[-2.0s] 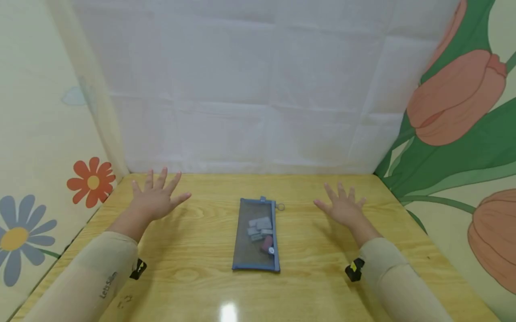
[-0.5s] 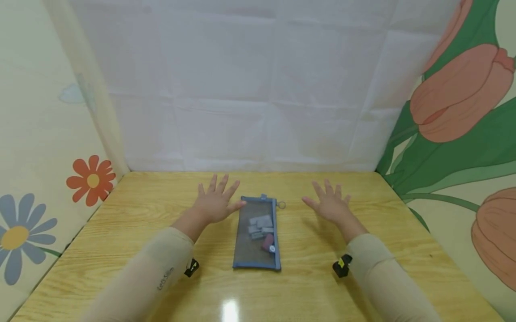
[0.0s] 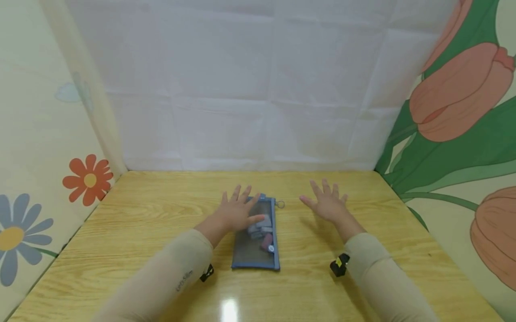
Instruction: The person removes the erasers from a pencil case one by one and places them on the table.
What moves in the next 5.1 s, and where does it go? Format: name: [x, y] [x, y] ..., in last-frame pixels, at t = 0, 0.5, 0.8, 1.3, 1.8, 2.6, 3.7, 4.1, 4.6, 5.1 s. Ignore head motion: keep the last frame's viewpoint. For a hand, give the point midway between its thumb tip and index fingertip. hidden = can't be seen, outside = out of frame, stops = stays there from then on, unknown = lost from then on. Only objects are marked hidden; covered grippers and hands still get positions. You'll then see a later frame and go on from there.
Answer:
left hand: [254, 204] [263, 217] [264, 224] [261, 224] unknown
right hand: [298, 187] [296, 187] [294, 187] [291, 188] [280, 193] [273, 196] [268, 204] [267, 206] [266, 209] [266, 211]

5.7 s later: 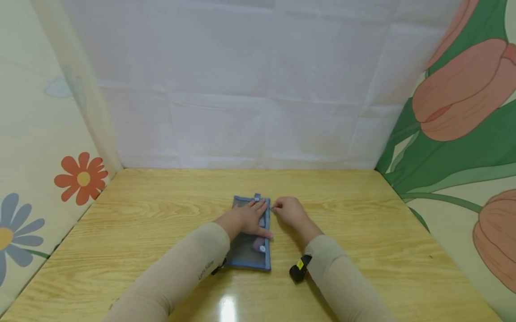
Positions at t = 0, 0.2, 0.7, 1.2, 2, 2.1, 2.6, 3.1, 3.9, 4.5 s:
blue mesh pencil case: [249, 233] [249, 233] [248, 231] [246, 229] [244, 231] [244, 231] [242, 226] stops
right hand: [265, 210] [265, 209] [262, 217] [261, 229] [260, 228] [260, 228] [257, 224] [256, 223] [256, 227] [256, 251]

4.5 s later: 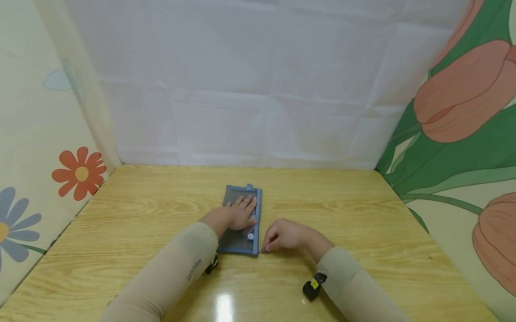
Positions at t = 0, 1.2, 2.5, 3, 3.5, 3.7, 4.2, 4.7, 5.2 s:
blue mesh pencil case: [240, 221] [243, 221] [247, 213] [245, 210] stops
left hand: [248, 209] [253, 218] [232, 216] [226, 199] [220, 194] [220, 191] [218, 194] [222, 195] [223, 195]
right hand: [256, 250] [258, 230] [260, 225] [258, 216] [258, 210] [258, 210] [256, 209] [255, 210] [250, 216]

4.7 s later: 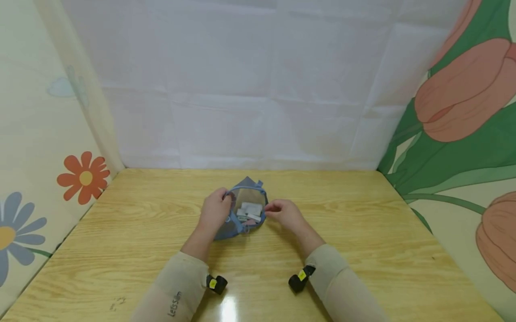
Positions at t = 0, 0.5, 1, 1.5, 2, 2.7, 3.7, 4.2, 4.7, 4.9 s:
small white eraser: [254, 217] [254, 217] [255, 217] [255, 217] [257, 214] [276, 203] [297, 206] stops
right hand: [256, 212] [251, 217] [252, 220] [252, 219] [253, 214] [273, 205] [294, 207] stops

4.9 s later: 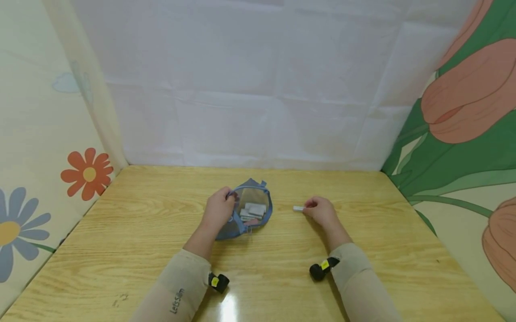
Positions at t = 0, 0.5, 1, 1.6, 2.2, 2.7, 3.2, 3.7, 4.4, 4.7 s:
pale grey eraser: [256, 210] [256, 210] [256, 210] [256, 210] [256, 210] [256, 210] [258, 210] [269, 206] [289, 208] [293, 212]
right hand: [296, 208] [283, 199] [264, 203] [254, 209] [253, 210] [253, 212] [254, 211] [265, 207] [286, 209] [290, 212]

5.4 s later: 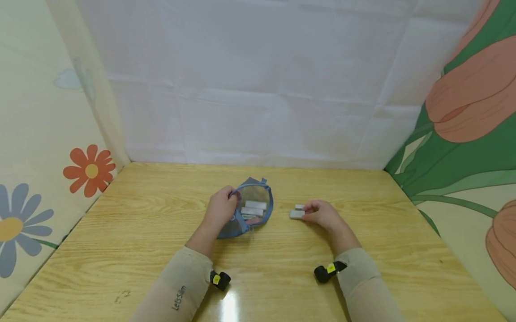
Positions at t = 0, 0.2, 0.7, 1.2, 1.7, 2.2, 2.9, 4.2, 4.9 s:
long white eraser: [256, 205] [256, 205] [256, 205] [256, 205] [256, 205] [256, 205] [255, 205] [260, 206] [269, 203]
right hand: [294, 214] [294, 214] [294, 209] [284, 201] [265, 203] [258, 202] [255, 207] [259, 207] [267, 203]

